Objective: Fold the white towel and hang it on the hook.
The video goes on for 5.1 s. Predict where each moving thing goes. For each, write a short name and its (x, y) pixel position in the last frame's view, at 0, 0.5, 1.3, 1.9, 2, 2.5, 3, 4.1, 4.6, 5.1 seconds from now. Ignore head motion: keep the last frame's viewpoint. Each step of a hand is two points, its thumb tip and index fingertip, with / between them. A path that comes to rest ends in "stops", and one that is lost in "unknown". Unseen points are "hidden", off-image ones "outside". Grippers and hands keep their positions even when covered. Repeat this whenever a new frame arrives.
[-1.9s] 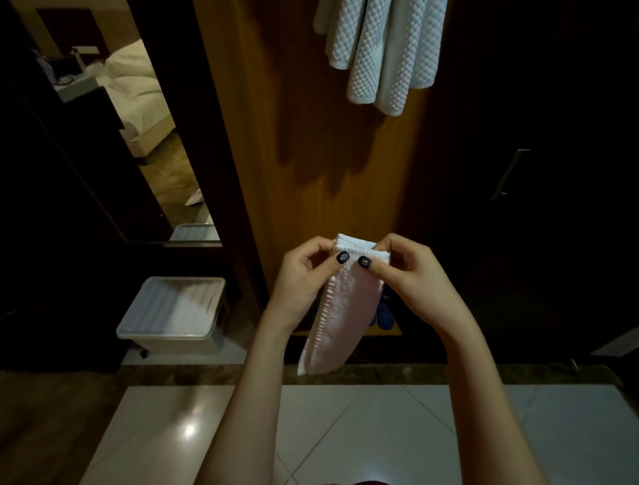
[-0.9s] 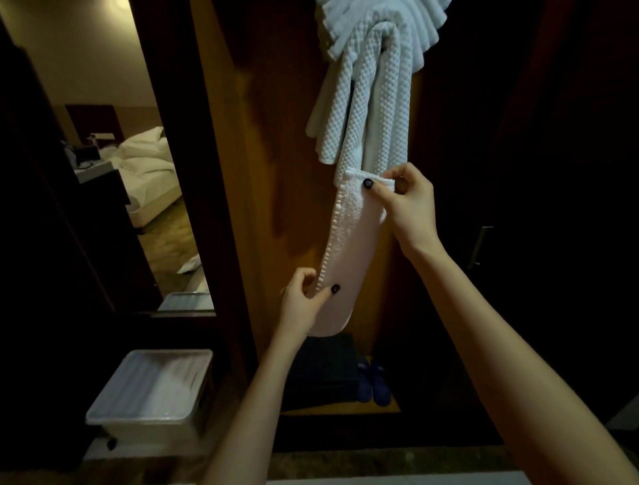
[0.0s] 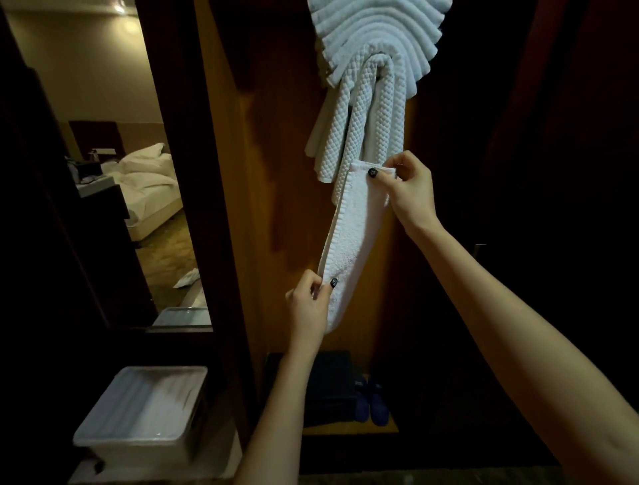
small white towel: (353, 243) (352, 246) (364, 255) (384, 256) (383, 253) (378, 239) (378, 225) (377, 233) (351, 221) (351, 232)
left hand: (324, 283)/(322, 294) (322, 293)/(319, 302) (356, 296)/(352, 304) (367, 300)/(355, 304) (363, 302)/(353, 305) (336, 304)/(335, 296) (342, 311)/(340, 296) (335, 312)/(330, 317) (282, 258)/(282, 261) (286, 275)/(289, 275)
right hand: (372, 171)/(383, 172) (369, 182)/(378, 181) (365, 171)/(375, 172) (398, 168)/(406, 169) (400, 168)/(409, 169) (410, 166)/(420, 170) (411, 151)/(419, 154) (407, 152)/(416, 154) (420, 168)/(424, 168) (411, 173)/(418, 176)

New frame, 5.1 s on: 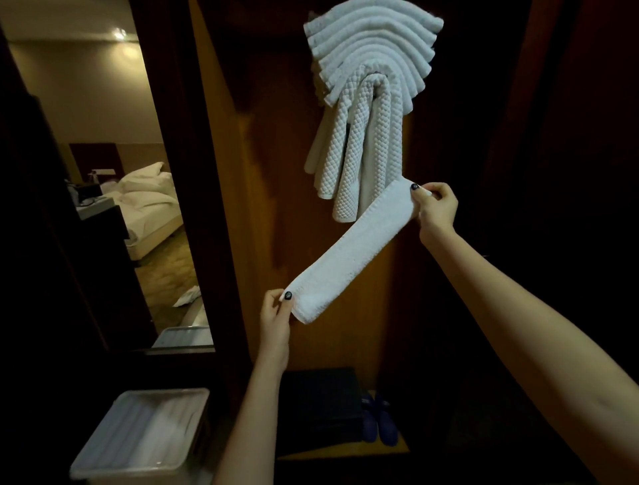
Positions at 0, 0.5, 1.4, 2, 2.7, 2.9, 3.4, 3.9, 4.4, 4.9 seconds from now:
small white towel: (355, 249) (355, 248) (359, 252) (358, 192) (370, 72) (369, 47) outside outside outside outside
left hand: (290, 295)/(293, 295) (299, 305)/(302, 299) (283, 273)/(286, 276) (282, 187)/(279, 190) (300, 82)/(314, 72) (301, 51)/(313, 43) (309, 9)/outside outside outside outside
right hand: (413, 189)/(419, 191) (405, 183)/(412, 186) (437, 209)/(422, 189) (434, 173)/(425, 169) (447, 59)/(437, 44) (447, 32)/(437, 16) outside outside (422, 6)/(414, 11) outside

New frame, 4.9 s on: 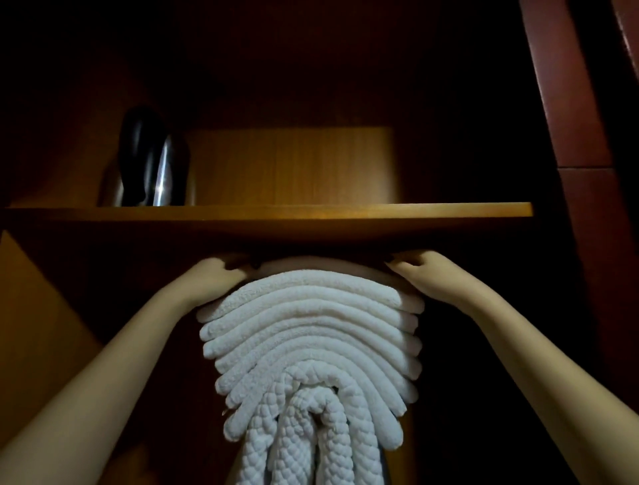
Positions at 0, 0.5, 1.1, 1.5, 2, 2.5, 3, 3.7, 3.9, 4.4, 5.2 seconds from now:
small white towel: (324, 264) (311, 263) hidden hidden hidden hidden hidden hidden hidden hidden hidden
left hand: (256, 265)/(259, 265) (272, 263)/(257, 297) outside unknown
right hand: (384, 258)/(378, 266) (346, 268)/(347, 271) outside unknown

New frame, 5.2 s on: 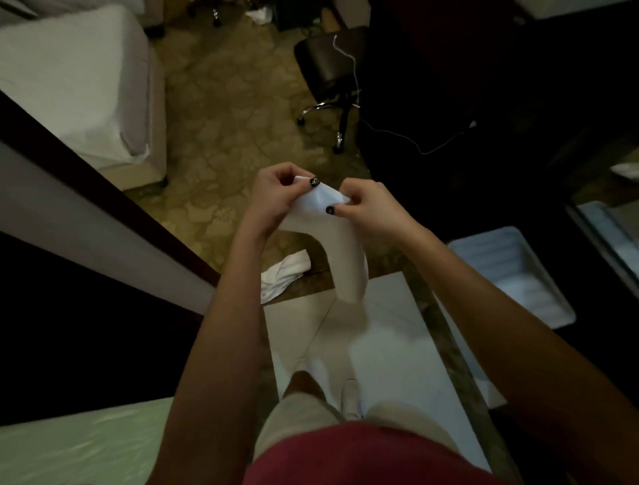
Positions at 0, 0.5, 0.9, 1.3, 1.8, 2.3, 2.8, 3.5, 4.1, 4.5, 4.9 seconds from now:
small white towel with label: (332, 232) (374, 300) (509, 427) outside outside outside hidden hidden hidden hidden hidden
left hand: (313, 182)/(313, 183) (346, 223)/(345, 227) (477, 324)/(484, 320) outside unknown
right hand: (327, 206)/(338, 210) (452, 315)/(460, 329) outside outside unknown

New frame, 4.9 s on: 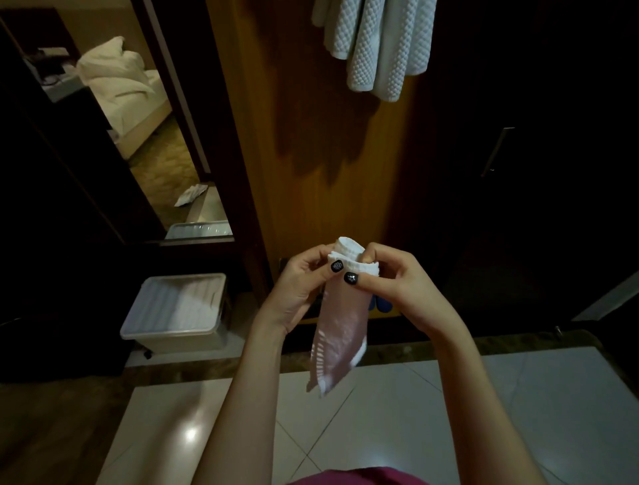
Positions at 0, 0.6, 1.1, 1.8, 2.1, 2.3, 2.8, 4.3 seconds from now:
small white towel with label: (341, 315) (341, 299) (346, 266) (360, 136) (357, 110) (361, 113) (371, 139) (377, 125)
left hand: (349, 260)/(353, 255) (343, 246)/(342, 248) (328, 241)/(327, 240) (329, 198)/(319, 179) (327, 198)/(320, 187) (334, 201)/(330, 197) (317, 192)/(307, 196) (328, 207)/(324, 209)
right hand: (347, 275)/(358, 280) (347, 254)/(364, 262) (366, 201)/(385, 211) (394, 55)/(424, 67) outside/(437, 16) (429, 6)/(446, 28) (443, 44)/(457, 62) (429, 38)/(445, 50)

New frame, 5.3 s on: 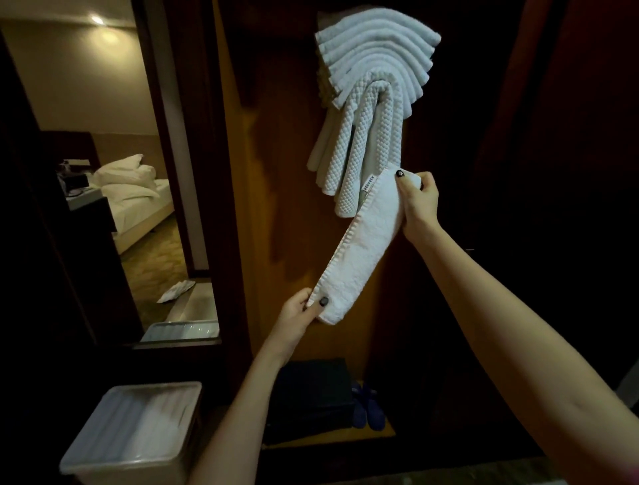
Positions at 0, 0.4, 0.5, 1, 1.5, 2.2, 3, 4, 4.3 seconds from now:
small white towel with label: (363, 246) (366, 238) (369, 243) (370, 245) (387, 218) (388, 81) outside (377, 1) (377, 8)
left hand: (330, 299)/(331, 297) (341, 296)/(347, 284) (348, 304)/(352, 292) (328, 290)/(325, 290) (332, 240)/(341, 232) (332, 87)/(339, 72) outside (353, 4)/(339, 7) (362, 18)/(362, 5)
right hand: (397, 175)/(406, 185) (389, 159)/(398, 166) (382, 161)/(392, 167) (408, 182)/(423, 188) (441, 187)/(442, 191) (453, 73)/(442, 59) (429, 4)/outside outside/(400, 14) (397, 10)/(395, 11)

